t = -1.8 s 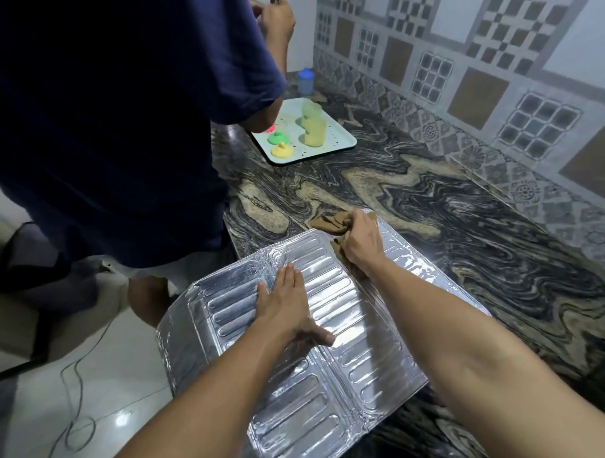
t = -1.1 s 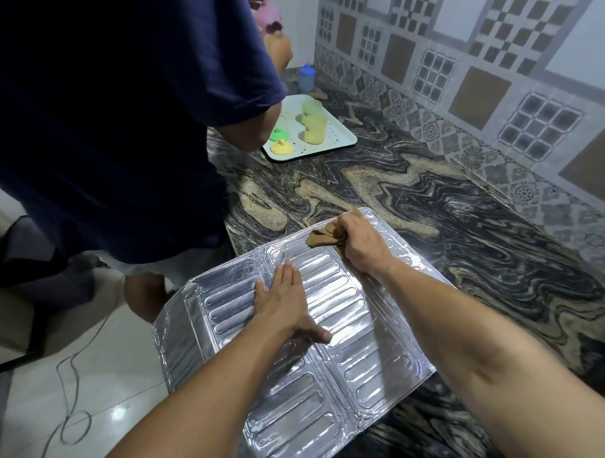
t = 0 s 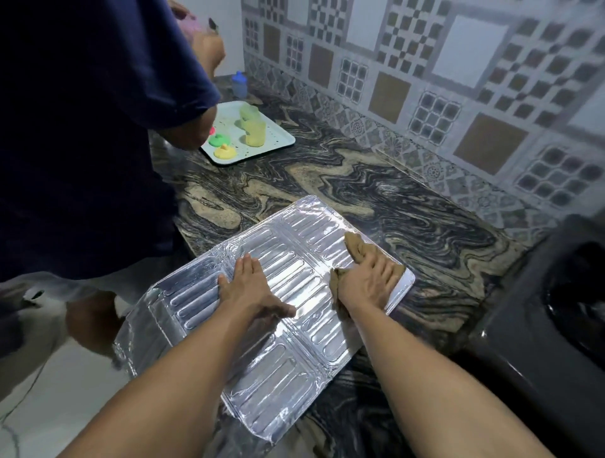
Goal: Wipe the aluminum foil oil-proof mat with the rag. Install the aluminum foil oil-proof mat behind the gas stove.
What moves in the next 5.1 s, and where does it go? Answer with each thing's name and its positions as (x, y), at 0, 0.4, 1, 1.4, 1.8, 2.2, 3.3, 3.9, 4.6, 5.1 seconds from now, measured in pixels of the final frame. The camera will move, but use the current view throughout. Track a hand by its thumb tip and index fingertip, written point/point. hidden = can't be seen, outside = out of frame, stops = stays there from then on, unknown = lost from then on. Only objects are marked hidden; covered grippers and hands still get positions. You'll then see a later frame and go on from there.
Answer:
aluminum foil oil-proof mat: (265, 319) (273, 323) (267, 326) (261, 321) (252, 319) (252, 314) (435, 196) outside outside outside
brown rag: (355, 263) (359, 345) (381, 435) outside outside outside outside outside hidden hidden
left hand: (296, 312)/(252, 254) (298, 312)/(258, 252) (262, 276)/(248, 267) (190, 270)/(171, 266) (185, 238)/(190, 231) (234, 193)/(228, 174) (258, 146)/(215, 138) (491, 117)/(481, 124) outside outside
right hand: (347, 269)/(371, 251) (370, 338)/(375, 325) (323, 372)/(335, 340) (321, 358)/(332, 326) (324, 348)/(326, 329) (319, 193)/(315, 131) outside outside outside outside

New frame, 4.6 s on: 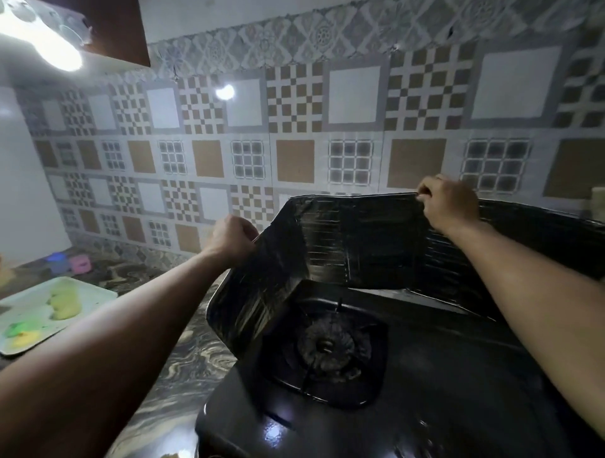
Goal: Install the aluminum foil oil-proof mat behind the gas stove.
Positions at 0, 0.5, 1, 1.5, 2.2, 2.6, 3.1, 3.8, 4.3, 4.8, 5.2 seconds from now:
aluminum foil oil-proof mat: (378, 244) (391, 248) (377, 260) (374, 258) (371, 259) (370, 259) (368, 258) (364, 259) stops
left hand: (265, 244)/(260, 245) (271, 223)/(272, 216) (276, 246)/(277, 238) (272, 245)/(277, 248) (283, 238)/(272, 246) (276, 237)/(268, 242) (280, 235)/(269, 243) (285, 238)/(281, 253) (293, 235)/(291, 257) (281, 233)/(287, 251) (295, 238)/(308, 254)
right hand: (422, 195)/(422, 193) (433, 207)/(433, 206) (424, 235)/(417, 230) (423, 236)/(410, 232) (403, 234)/(402, 235) (400, 234)/(401, 234) (403, 229)/(400, 231) (397, 231)/(392, 229) (401, 232)/(396, 228) (383, 229)/(386, 223) (371, 224)/(372, 228)

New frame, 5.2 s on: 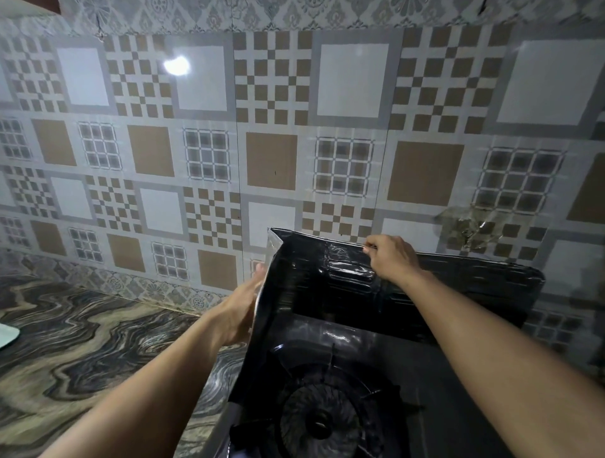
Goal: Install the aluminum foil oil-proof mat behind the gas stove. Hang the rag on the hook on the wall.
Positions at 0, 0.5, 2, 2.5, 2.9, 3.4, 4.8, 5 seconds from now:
aluminum foil oil-proof mat: (354, 283) (356, 280) (341, 293) (339, 280) stops
brown rag: hidden hidden hidden outside outside outside (270, 431) (359, 397)
left hand: (273, 269)/(292, 291) (274, 310)/(277, 313) (141, 279)/(190, 336) (108, 377)/(124, 386) outside outside (254, 410)/(223, 436) (339, 401)/(324, 391)
right hand: (367, 245)/(367, 250) (373, 245)/(370, 243) (343, 284)/(339, 267) (241, 429)/(245, 403) outside outside outside (420, 381)/(415, 418)

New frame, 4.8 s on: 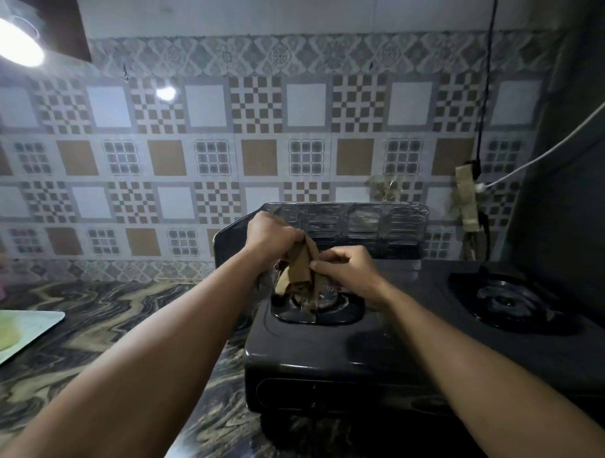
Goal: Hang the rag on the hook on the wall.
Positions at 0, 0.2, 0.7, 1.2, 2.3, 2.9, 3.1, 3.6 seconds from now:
brown rag: (301, 269) (337, 257) (426, 235) (396, 229) (387, 225) (378, 228) stops
left hand: (302, 235)/(293, 242) (330, 237)/(324, 234) (398, 216)/(398, 215) (411, 190)/(414, 191) (386, 199)/(387, 190) (372, 199)/(376, 198) (369, 198)/(373, 196) (375, 206)/(378, 201)
right hand: (312, 264)/(314, 267) (358, 226)/(358, 239) (411, 155)/(422, 168) (423, 204)/(417, 184) (428, 193)/(411, 196) (416, 201)/(395, 197) (406, 200)/(388, 193) (406, 205)/(391, 194)

